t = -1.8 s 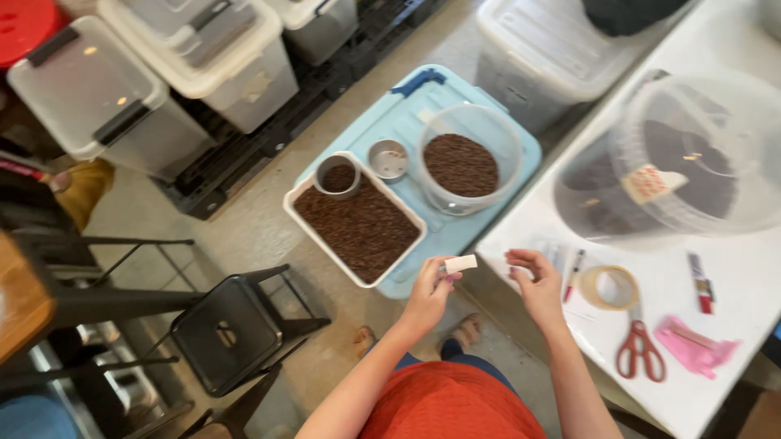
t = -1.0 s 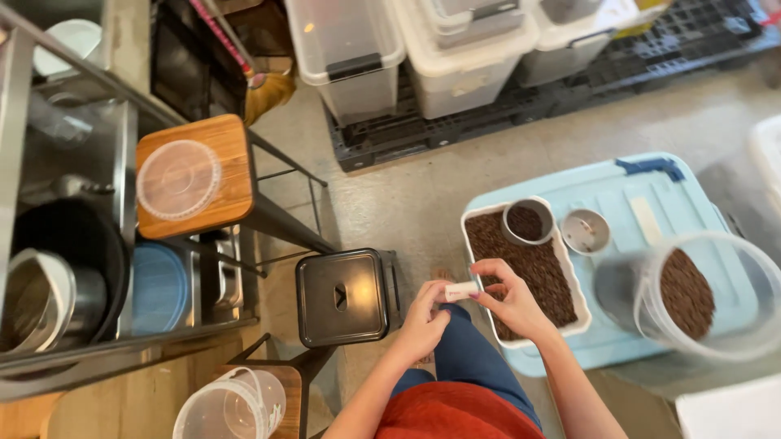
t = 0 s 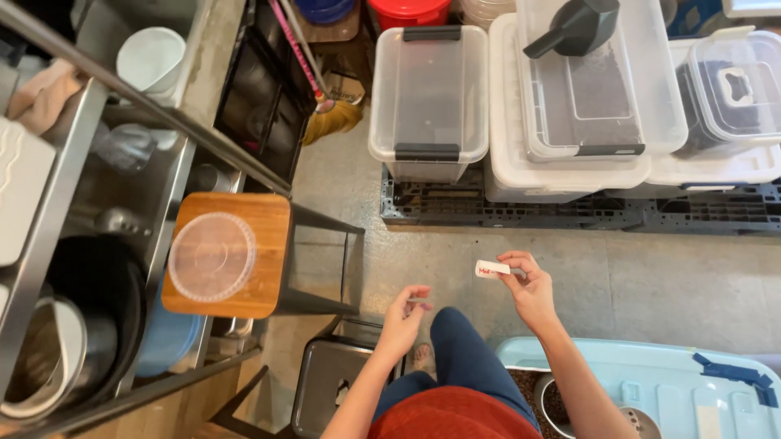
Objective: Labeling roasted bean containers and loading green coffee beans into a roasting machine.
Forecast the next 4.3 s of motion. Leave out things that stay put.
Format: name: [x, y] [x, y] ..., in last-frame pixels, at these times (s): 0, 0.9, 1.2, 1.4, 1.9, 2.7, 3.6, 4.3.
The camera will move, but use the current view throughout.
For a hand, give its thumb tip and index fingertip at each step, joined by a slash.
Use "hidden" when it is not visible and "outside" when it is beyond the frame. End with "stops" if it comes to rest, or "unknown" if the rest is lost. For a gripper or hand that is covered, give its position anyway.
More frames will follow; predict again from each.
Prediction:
masking tape label with red writing: [492, 270] [547, 99] [569, 34] [575, 14] [567, 29] [550, 30] [725, 106] [700, 314]
clear round plastic lid: hidden outside outside outside outside outside [629, 62] [678, 284]
left hand: [419, 306]/[428, 290] [506, 142]/[505, 135] [509, 70]/[506, 63] [502, 10]/[506, 1] outside outside [545, 40]/[549, 49] [682, 223]/[653, 255]
right hand: [499, 271]/[499, 269] [546, 107]/[551, 100] [558, 51]/[576, 39] [566, 28]/[579, 18] [559, 32]/[572, 32] [541, 38]/[555, 28] [690, 121]/[703, 123] [638, 296]/[707, 327]

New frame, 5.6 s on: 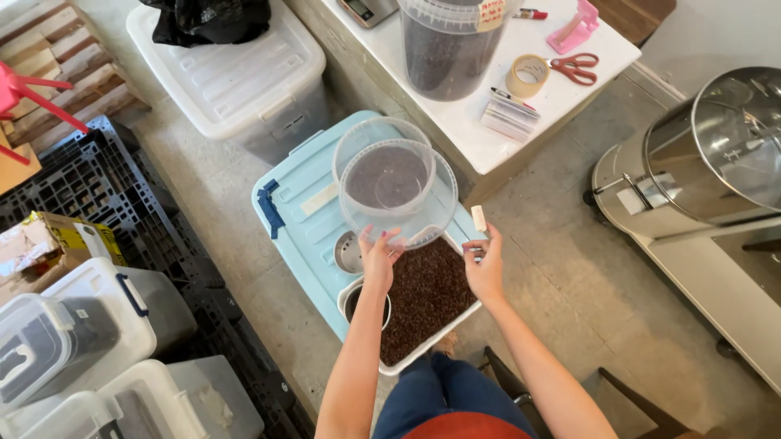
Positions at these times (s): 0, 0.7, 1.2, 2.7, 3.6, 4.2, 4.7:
masking tape label with red writing: [478, 218] [445, 134] [435, 131] [408, 213] [402, 212] stops
clear round plastic lid: [398, 195] [386, 162] [386, 166] [394, 162] stops
left hand: [383, 231]/[372, 225] [385, 190]/[360, 213] [339, 166]/[332, 167] [395, 211]/[396, 212] [396, 206]/[393, 207] [395, 205]/[380, 209] [398, 212]/[381, 212]
right hand: [468, 250]/[488, 225] [437, 154]/[452, 137] [431, 157]/[443, 131] [410, 207]/[414, 216] stops

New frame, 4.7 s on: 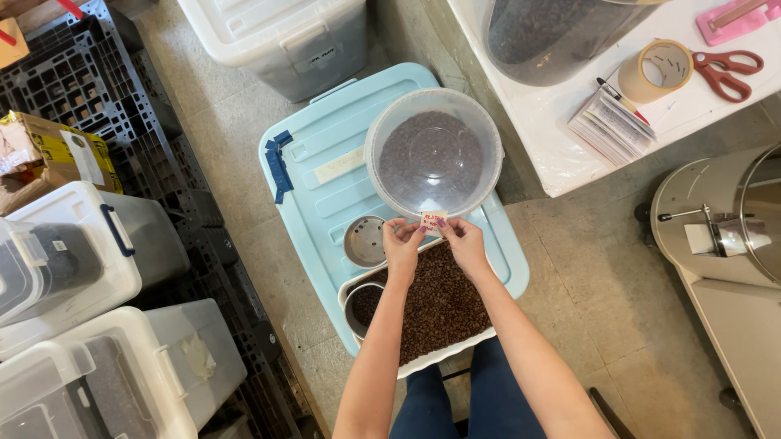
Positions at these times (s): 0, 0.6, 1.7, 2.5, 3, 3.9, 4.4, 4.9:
left hand: [426, 228]/[405, 221] [413, 212]/[405, 220] [416, 209]/[406, 221] [415, 211]/[402, 221] [417, 211]/[402, 220] [413, 211]/[404, 226] [411, 210]/[403, 226] [406, 210]/[416, 224]
right hand: [437, 219]/[439, 227] [439, 224]/[441, 231] [429, 227]/[435, 228] [426, 226]/[468, 217] [434, 228]/[451, 206] [428, 220]/[446, 193] [440, 215]/[451, 194] [429, 213]/[440, 195]

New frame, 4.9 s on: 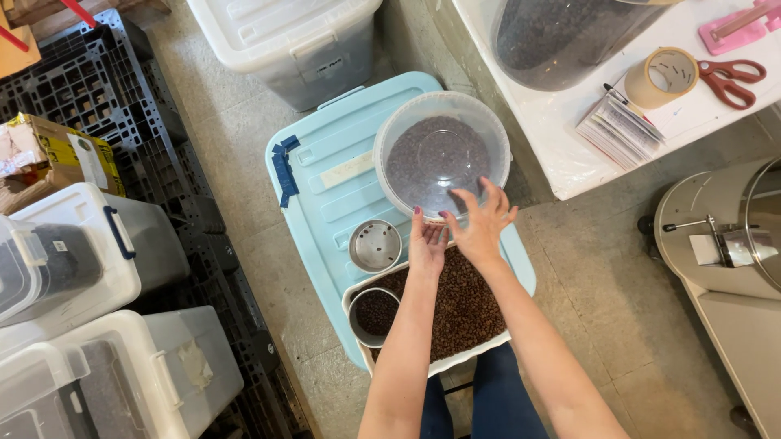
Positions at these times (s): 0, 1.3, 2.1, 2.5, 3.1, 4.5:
left hand: [418, 207]/[427, 223] [418, 214]/[428, 222] [416, 220]/[428, 226] [419, 218]/[428, 222] [417, 219]/[430, 224] [503, 367]/[506, 320]
right hand: [442, 210]/[453, 193] [446, 218]/[462, 199] [439, 224]/[466, 199] [439, 224]/[452, 204] [456, 220]/[453, 211] [500, 297]/[453, 298]

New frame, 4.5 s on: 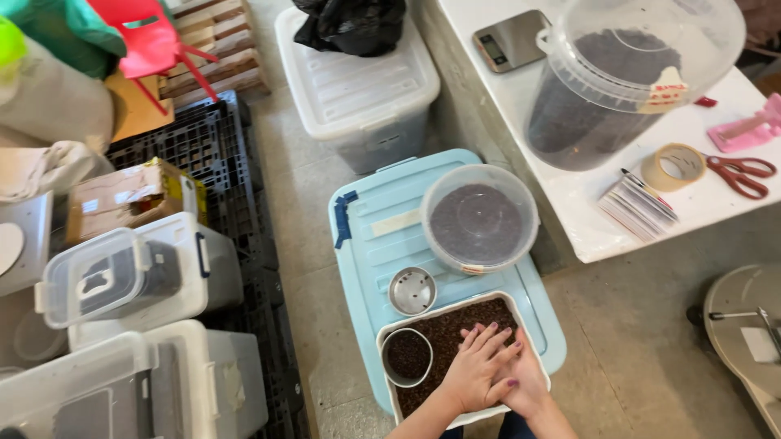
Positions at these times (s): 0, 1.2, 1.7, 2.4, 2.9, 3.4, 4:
roll of masking tape: [674, 167] [674, 167] [674, 167] [674, 167] [672, 167] [665, 143] [663, 144]
left hand: [516, 382]/[522, 344] outside outside [710, 240]/[704, 209] [685, 242]/[680, 207] [692, 243]/[680, 207] [699, 247]/[687, 210]
right hand: [518, 326]/[477, 325] [736, 433]/[739, 435] outside [724, 207]/[721, 184] [688, 187]/[688, 181] [680, 161]/[680, 153] [651, 198]/[660, 200]

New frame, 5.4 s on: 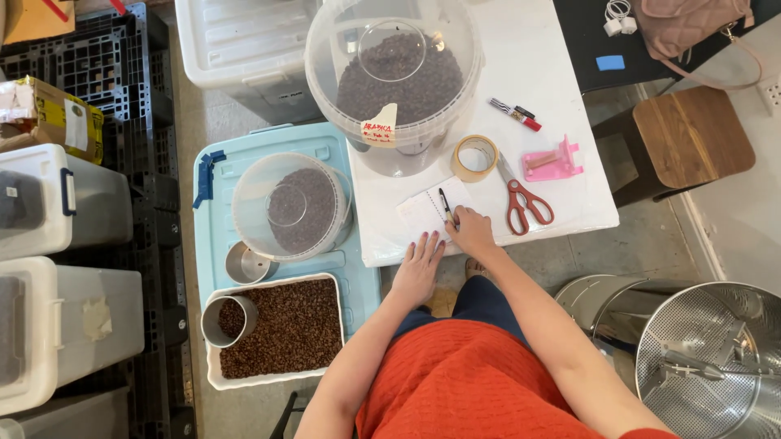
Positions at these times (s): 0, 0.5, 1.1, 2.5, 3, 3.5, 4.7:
left hand: [434, 282]/[442, 245] [430, 285]/[442, 245] [428, 285]/[442, 245] [427, 282]/[440, 245] [440, 272]/[442, 240] [535, 332]/[559, 312] outside
right hand: [446, 223]/[458, 222] [446, 223]/[457, 223] [446, 223]/[457, 223] [444, 222]/[456, 223] [447, 224]/[456, 221] [543, 269]/[518, 261] outside

